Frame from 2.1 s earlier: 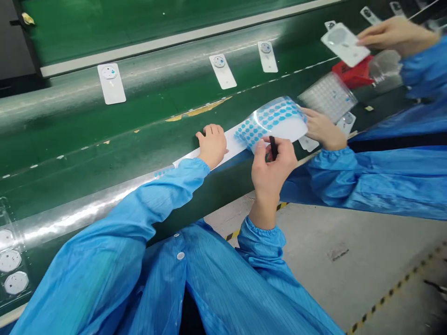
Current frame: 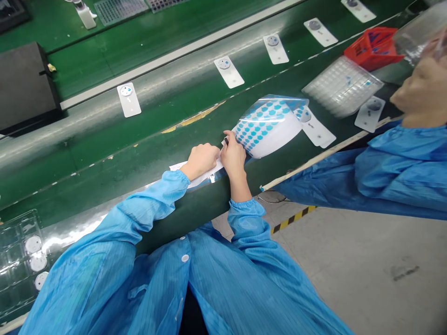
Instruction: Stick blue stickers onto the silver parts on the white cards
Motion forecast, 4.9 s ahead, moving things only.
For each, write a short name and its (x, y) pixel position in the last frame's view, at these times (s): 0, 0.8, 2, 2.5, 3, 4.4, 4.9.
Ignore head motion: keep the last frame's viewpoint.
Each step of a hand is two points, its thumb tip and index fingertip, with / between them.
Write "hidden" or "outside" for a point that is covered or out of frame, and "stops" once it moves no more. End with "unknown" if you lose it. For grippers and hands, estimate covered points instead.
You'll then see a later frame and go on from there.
black tweezers: (226, 140) (225, 140) hidden hidden (162, 174) (159, 181) (158, 179)
piece of white backing paper: (201, 174) (199, 180) (141, 304) hidden hidden hidden hidden
white card with silver disc: hidden (20, 210) (20, 210) (20, 210) (20, 210) (6, 180) (95, 218)
left hand: (212, 157)/(213, 158) (220, 149)/(219, 151) (121, 321)/(123, 322) unknown

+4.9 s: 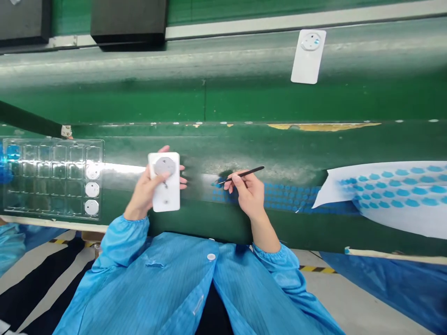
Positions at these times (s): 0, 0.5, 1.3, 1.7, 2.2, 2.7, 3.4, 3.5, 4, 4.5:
black tweezers: (242, 174) (245, 180) (245, 184) (245, 184) (266, 197) (228, 186) (224, 186) (223, 186) (209, 191) (256, 87)
white card with silver disc: (165, 181) (194, 216) (195, 226) (197, 227) (195, 220) (205, 230) (204, 233) (202, 232) (167, 206) (224, 90)
left hand: (174, 174)/(168, 151) (211, 202)/(210, 176) (214, 208)/(213, 183) (215, 205)/(211, 188) (206, 193)/(201, 182) (213, 202)/(205, 183) (210, 198)/(208, 189) (208, 194)/(207, 190) (173, 183)/(168, 169) (137, 182)/(139, 176)
right hand: (232, 174)/(229, 179) (227, 182)/(223, 185) (227, 187)/(224, 188) (227, 187)/(225, 189) (247, 193)/(238, 193) (208, 194)/(209, 191) (204, 200)/(207, 193) (202, 201)/(205, 192) (195, 199)/(203, 201) (241, 95)/(245, 102)

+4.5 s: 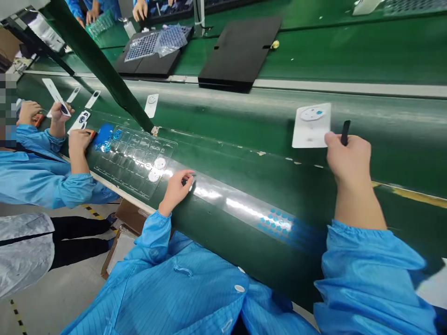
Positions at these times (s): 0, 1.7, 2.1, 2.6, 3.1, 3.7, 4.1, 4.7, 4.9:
black tweezers: (345, 133) (357, 220) (301, 212) (294, 212) (328, 218) (326, 214) stops
white card with silver disc: (312, 126) (370, 131) stops
white card with silver disc: (152, 105) hidden (230, 135) (239, 189) (256, 217) (262, 223) stops
right hand: (323, 136)/(326, 143) (335, 211)/(321, 208) (285, 208)/(278, 212) (280, 209)/(273, 214) (309, 211)/(294, 216) (302, 209)/(292, 215) stops

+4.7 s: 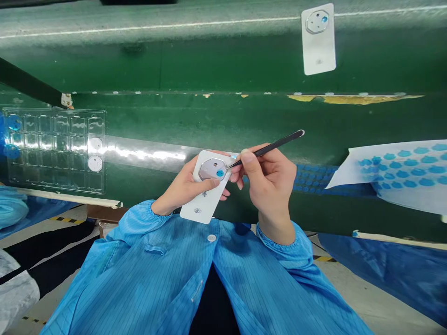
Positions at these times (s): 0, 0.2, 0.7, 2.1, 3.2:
black tweezers: (267, 149) (268, 149) (268, 149) (236, 153) (219, 150)
white card with silver disc: (206, 187) (206, 186) (206, 187) (207, 178) (188, 134)
left hand: (227, 181)/(225, 158) (227, 182)/(225, 158) (229, 181)/(227, 158) (218, 171)/(210, 147) (171, 141)/(173, 136)
right hand: (243, 152)/(239, 161) (242, 152)/(238, 161) (242, 152)/(239, 161) (213, 165)/(216, 163) (203, 149)/(215, 159)

